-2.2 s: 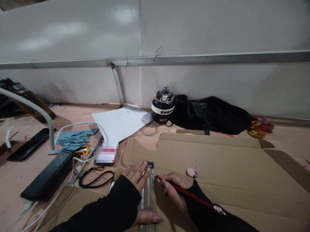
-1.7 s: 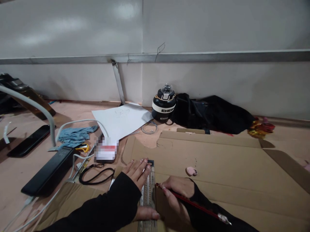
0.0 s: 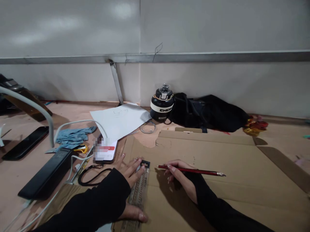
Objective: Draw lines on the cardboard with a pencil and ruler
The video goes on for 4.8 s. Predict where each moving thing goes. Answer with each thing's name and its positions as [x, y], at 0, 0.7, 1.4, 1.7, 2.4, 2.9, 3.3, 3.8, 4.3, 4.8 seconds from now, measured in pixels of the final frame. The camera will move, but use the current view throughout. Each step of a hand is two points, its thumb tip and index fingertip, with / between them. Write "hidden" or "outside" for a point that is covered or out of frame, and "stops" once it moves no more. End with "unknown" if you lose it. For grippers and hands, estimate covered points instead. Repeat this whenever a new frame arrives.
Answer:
red pencil: [192, 171] [184, 174] [186, 172] [184, 172] [183, 174] [191, 169] [183, 175] [182, 176] [183, 183] [183, 204]
left hand: [136, 173]/[144, 168] [141, 188]/[146, 167] [147, 217]/[146, 168] [148, 227]/[145, 167] [149, 227]/[146, 168] [147, 215]/[146, 167] [136, 176]/[145, 168] [138, 176]/[145, 168] [136, 173]/[145, 168] [140, 175]/[146, 169]
right hand: [168, 164]/[165, 168] [165, 166]/[159, 168] [165, 165]/[160, 165] [165, 164]/[160, 166] [166, 166]/[159, 167] [171, 162]/[165, 162] [165, 166]/[158, 167] [165, 167]/[157, 167] [164, 174]/[157, 174] [161, 193]/[153, 193]

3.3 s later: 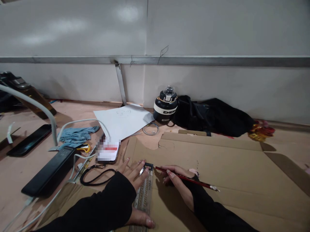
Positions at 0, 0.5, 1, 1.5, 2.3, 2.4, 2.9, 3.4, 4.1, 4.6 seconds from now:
red pencil: [187, 179] [186, 180] [187, 188] [188, 209] [198, 213] [232, 190] [203, 163] [198, 170] [226, 219] [199, 201]
clear plastic ruler: [144, 197] [144, 197] [143, 197] [142, 198] [142, 199] [135, 201] [130, 205] [130, 205] [131, 219] [138, 230]
small pink eraser: [194, 171] [194, 171] [194, 171] [194, 171] [194, 171] [194, 171] [194, 172] [188, 178] [186, 179] [186, 179]
left hand: [139, 177]/[148, 170] [140, 177]/[148, 170] [138, 175]/[147, 170] [142, 177]/[149, 171] [141, 180]/[147, 171] [147, 211]/[142, 171] [159, 230]/[162, 215] outside [131, 193]/[140, 182] [135, 227]/[145, 212]
right hand: [169, 169]/[162, 170] [169, 170]/[161, 169] [168, 177]/[160, 177] [165, 197]/[157, 196] [175, 199]/[167, 204] [196, 183]/[189, 196] [199, 166]/[198, 159] [192, 174]/[195, 180] [188, 194]/[184, 204] [172, 193]/[169, 206]

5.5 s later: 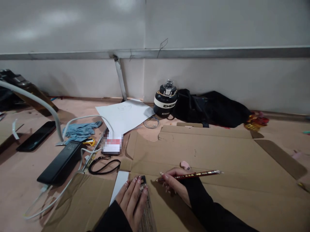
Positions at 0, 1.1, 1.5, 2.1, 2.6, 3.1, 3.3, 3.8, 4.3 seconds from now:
red pencil: [189, 176] [198, 179] [195, 181] [195, 181] [195, 182] [199, 182] [204, 194] [197, 200] [197, 201]
clear plastic ruler: [147, 208] [147, 203] [147, 203] [146, 204] [147, 203] [151, 203] [152, 204] [157, 205] [157, 205]
left hand: [139, 205]/[147, 190] [138, 204]/[147, 189] [138, 207]/[148, 191] [138, 208]/[148, 193] [138, 205]/[148, 193] [144, 206]/[152, 192] [146, 204]/[154, 191] [152, 204]/[156, 192] [150, 207]/[155, 192]
right hand: [163, 172]/[163, 180] [166, 172]/[166, 182] [165, 175]/[164, 182] [164, 174]/[164, 182] [164, 174]/[164, 183] [170, 174]/[168, 185] [170, 179]/[165, 185] [166, 185]/[163, 184] [165, 187]/[162, 185]

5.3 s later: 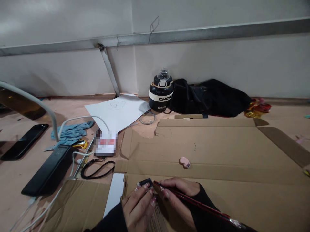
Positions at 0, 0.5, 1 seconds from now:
red pencil: [196, 204] [186, 210] [191, 212]
right hand: [163, 190]/[158, 186] [164, 197]/[158, 197] [168, 199]/[163, 201]

